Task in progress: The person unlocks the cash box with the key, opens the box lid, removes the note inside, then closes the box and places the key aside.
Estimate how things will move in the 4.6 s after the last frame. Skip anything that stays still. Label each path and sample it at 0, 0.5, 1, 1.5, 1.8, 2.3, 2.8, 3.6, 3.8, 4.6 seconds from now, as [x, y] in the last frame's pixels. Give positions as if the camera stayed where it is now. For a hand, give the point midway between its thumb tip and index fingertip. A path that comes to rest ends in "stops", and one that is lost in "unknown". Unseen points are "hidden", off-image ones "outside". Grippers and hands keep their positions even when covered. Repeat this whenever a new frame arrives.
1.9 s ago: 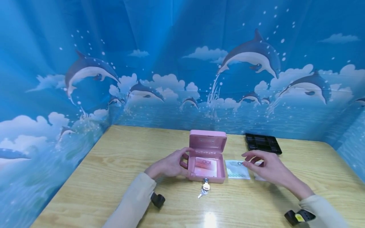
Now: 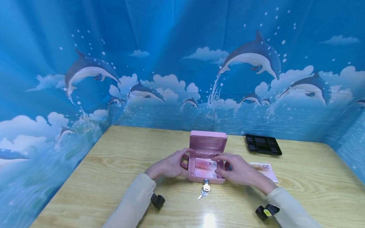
red 100 banknote: [206, 168] [206, 168] [207, 166] [207, 167] [207, 168] [207, 168] [208, 168] [213, 165] [214, 165] [221, 165]
right hand: [212, 166] [212, 166] [212, 163] [211, 164] [210, 165] [211, 165] [211, 164] [215, 158] [217, 157] [224, 156]

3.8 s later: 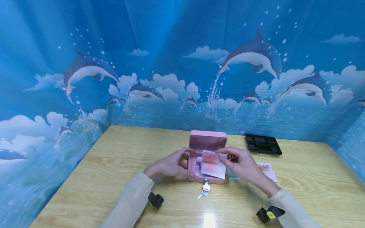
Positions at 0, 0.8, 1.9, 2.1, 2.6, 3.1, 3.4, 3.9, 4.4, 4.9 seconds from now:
red 100 banknote: [214, 165] [221, 165] [237, 166] [241, 166] [249, 167] [259, 167] [265, 168] [272, 170] [283, 172] [292, 174]
right hand: [217, 157] [224, 156] [241, 158] [245, 158] [253, 158] [263, 158] [268, 159] [275, 160] [284, 161] [291, 162]

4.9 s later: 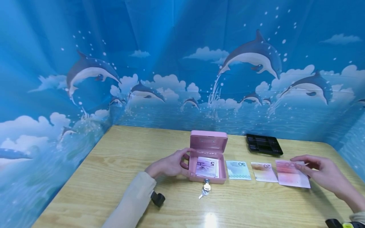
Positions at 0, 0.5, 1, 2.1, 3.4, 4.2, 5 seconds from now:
right hand: [292, 162] [293, 165] [291, 166] [285, 163] [230, 164] [212, 165] [211, 163]

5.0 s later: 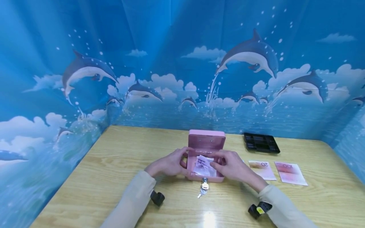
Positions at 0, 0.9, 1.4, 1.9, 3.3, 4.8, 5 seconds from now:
purple 5 banknote: [205, 166] [205, 167] [207, 165] [215, 162] [251, 161] [284, 163] [288, 165]
right hand: [209, 162] [207, 164] [212, 160] [219, 156] [255, 152] [288, 155] [291, 156]

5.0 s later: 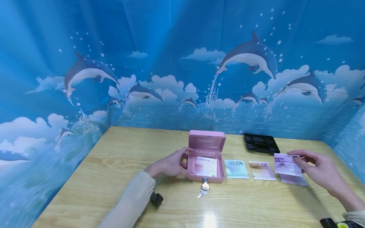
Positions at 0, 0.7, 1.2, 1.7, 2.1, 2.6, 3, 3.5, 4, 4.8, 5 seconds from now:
purple 5 banknote: [288, 165] [301, 168] [310, 172] [316, 175] [319, 176] [316, 176] stops
right hand: [291, 156] [304, 159] [313, 161] [316, 165] [319, 168] [316, 169] [316, 169] [305, 161] [286, 159] [266, 159] [261, 159]

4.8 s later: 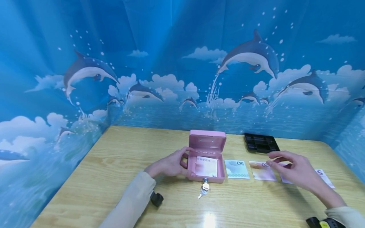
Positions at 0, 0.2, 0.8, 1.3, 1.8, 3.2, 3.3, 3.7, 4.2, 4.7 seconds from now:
right hand: [267, 159] [262, 159] [245, 159] [229, 160] [218, 163] [210, 163] [211, 161] [212, 160] [211, 162] [216, 159]

